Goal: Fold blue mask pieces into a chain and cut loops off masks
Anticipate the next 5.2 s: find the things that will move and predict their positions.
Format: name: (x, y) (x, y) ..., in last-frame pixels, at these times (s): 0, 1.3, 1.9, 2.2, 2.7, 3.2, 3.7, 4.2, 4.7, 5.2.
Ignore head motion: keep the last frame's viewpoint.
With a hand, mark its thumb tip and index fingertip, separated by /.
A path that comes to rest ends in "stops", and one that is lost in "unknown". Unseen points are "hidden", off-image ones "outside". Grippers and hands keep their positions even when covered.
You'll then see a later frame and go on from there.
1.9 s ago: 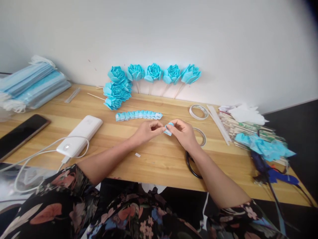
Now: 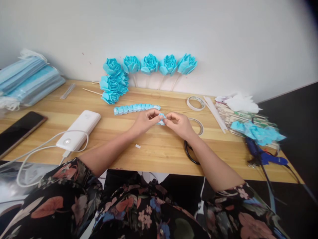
folded blue mask petal: (161, 119) (161, 118) (163, 117) (162, 118) (161, 119) (161, 121) (161, 121) (155, 114) (157, 115) (160, 120)
short white tape backing strip: hidden hidden hidden hidden hidden hidden hidden (162, 120) (154, 134) (154, 134)
left hand: (164, 117)/(160, 119) (163, 117)/(160, 119) (165, 118)/(161, 120) (163, 118)/(160, 121) (164, 117)/(159, 120) (165, 118)/(160, 121) (164, 118)/(160, 121) (155, 109)/(153, 112) (157, 109)/(154, 114) (162, 114)/(158, 118)

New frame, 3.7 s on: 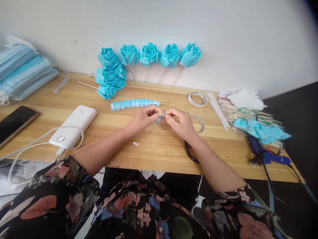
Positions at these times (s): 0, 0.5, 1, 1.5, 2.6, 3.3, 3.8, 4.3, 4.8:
folded blue mask petal: (161, 118) (155, 110) (156, 111) (159, 117) (162, 107) (160, 109) (160, 109) (161, 110) (159, 105)
short white tape backing strip: hidden (162, 117) (153, 131) stops
left hand: (164, 114)/(160, 118) (155, 104)/(152, 108) (156, 105)/(153, 110) (162, 110)/(157, 114) (159, 112)/(155, 115) (161, 115)/(155, 118) (161, 115)/(155, 118) (162, 116)/(156, 119) (158, 110)/(153, 111)
right hand: (166, 116)/(167, 121) (165, 118)/(167, 123) (163, 121)/(162, 120) (162, 119)/(164, 121) (171, 110)/(170, 109) (165, 116)/(163, 119) (165, 116)/(162, 119) (166, 116)/(164, 120) (168, 114)/(167, 117)

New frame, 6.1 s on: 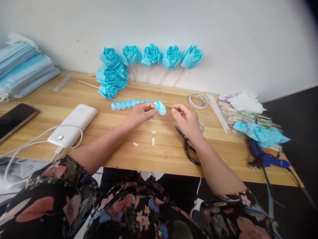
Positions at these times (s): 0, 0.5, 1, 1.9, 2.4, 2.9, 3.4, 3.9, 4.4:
folded blue mask petal: (160, 108) (163, 112) (180, 98) (178, 100) (167, 108) (164, 109) (164, 109) (164, 109) (162, 113)
chain of folded blue mask pieces: (134, 103) (134, 103) (134, 103) (150, 103) (127, 105) (125, 106) (125, 106) (125, 107) (126, 109)
left hand: (159, 111)/(155, 113) (160, 116)/(157, 117) (152, 98)/(154, 98) (151, 100)/(152, 101) (153, 105)/(154, 107) (153, 104)/(153, 106) (153, 105)/(154, 107) (154, 104)/(154, 107) (155, 107)/(155, 109)
right hand: (172, 111)/(169, 111) (169, 114)/(168, 116) (185, 100)/(185, 105) (183, 101)/(182, 107) (172, 108)/(172, 113) (169, 110)/(169, 114) (169, 110)/(169, 114) (169, 110)/(169, 115) (168, 114)/(167, 118)

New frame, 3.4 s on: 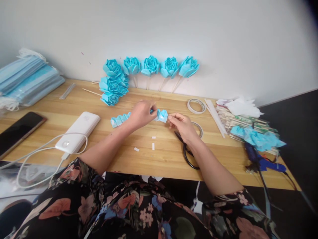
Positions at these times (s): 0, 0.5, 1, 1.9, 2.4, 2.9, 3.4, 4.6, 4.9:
chain of folded blue mask pieces: (127, 118) (127, 118) (128, 118) (137, 118) stops
left hand: (153, 112)/(154, 114) (153, 111)/(153, 113) (154, 113)/(154, 115) (151, 129)/(156, 125) (151, 128)/(156, 124) (151, 127)/(153, 126) stops
right hand: (168, 117)/(168, 120) (167, 117)/(168, 121) (167, 119)/(166, 124) (165, 120)/(166, 126) (165, 121)/(166, 126) (169, 119)/(165, 119) (166, 121)/(156, 118) stops

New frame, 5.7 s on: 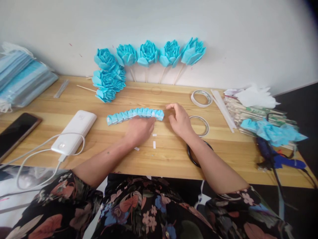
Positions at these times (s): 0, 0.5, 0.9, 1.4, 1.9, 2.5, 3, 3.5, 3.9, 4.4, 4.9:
folded blue mask petal: (160, 115) (160, 115) (160, 116) (160, 116) (160, 116) (161, 115) (161, 115) (158, 115) (165, 103) (168, 99) (151, 95)
chain of folded blue mask pieces: (135, 113) (135, 113) (135, 113) (135, 113) (135, 113) (136, 113) (134, 115) (132, 115) (142, 99) (145, 93) (135, 93)
left hand: (151, 122)/(153, 122) (151, 123)/(153, 122) (152, 123)/(153, 123) (151, 122)/(153, 120) (151, 123)/(153, 122) (151, 123)/(152, 126) (144, 131)/(152, 130) (124, 137)/(129, 134) (137, 113)/(140, 114) (139, 107)/(143, 105) (114, 93)/(119, 92)
right hand: (173, 116)/(165, 109) (170, 118)/(161, 109) (170, 117)/(159, 111) (169, 118)/(158, 112) (168, 118)/(156, 114) (175, 111)/(167, 100) (177, 110)/(170, 97) (155, 121)/(152, 104) (162, 106)/(160, 93) (171, 96)/(171, 84) (147, 98)/(143, 88)

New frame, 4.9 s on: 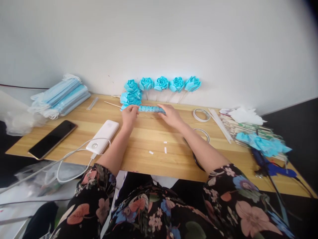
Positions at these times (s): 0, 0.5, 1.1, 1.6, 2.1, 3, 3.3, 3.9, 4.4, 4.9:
folded blue mask petal: (163, 111) (185, 118) stops
chain of folded blue mask pieces: (151, 109) (162, 110) (174, 116) (176, 117) stops
left hand: (136, 108)/(139, 108) (132, 105)/(134, 105) (151, 113)/(151, 113) (150, 114)/(150, 116) (151, 116)/(152, 117) (152, 116)/(153, 117) (151, 115)/(152, 116) (155, 115)/(154, 118) stops
right hand: (159, 113)/(156, 105) (143, 111)/(140, 104) (155, 114)/(152, 107) (156, 115)/(154, 114) (155, 115)/(154, 116) (156, 115)/(154, 118) (158, 115)/(154, 115) (157, 117)/(155, 108) (158, 117)/(154, 109) (157, 118)/(153, 110)

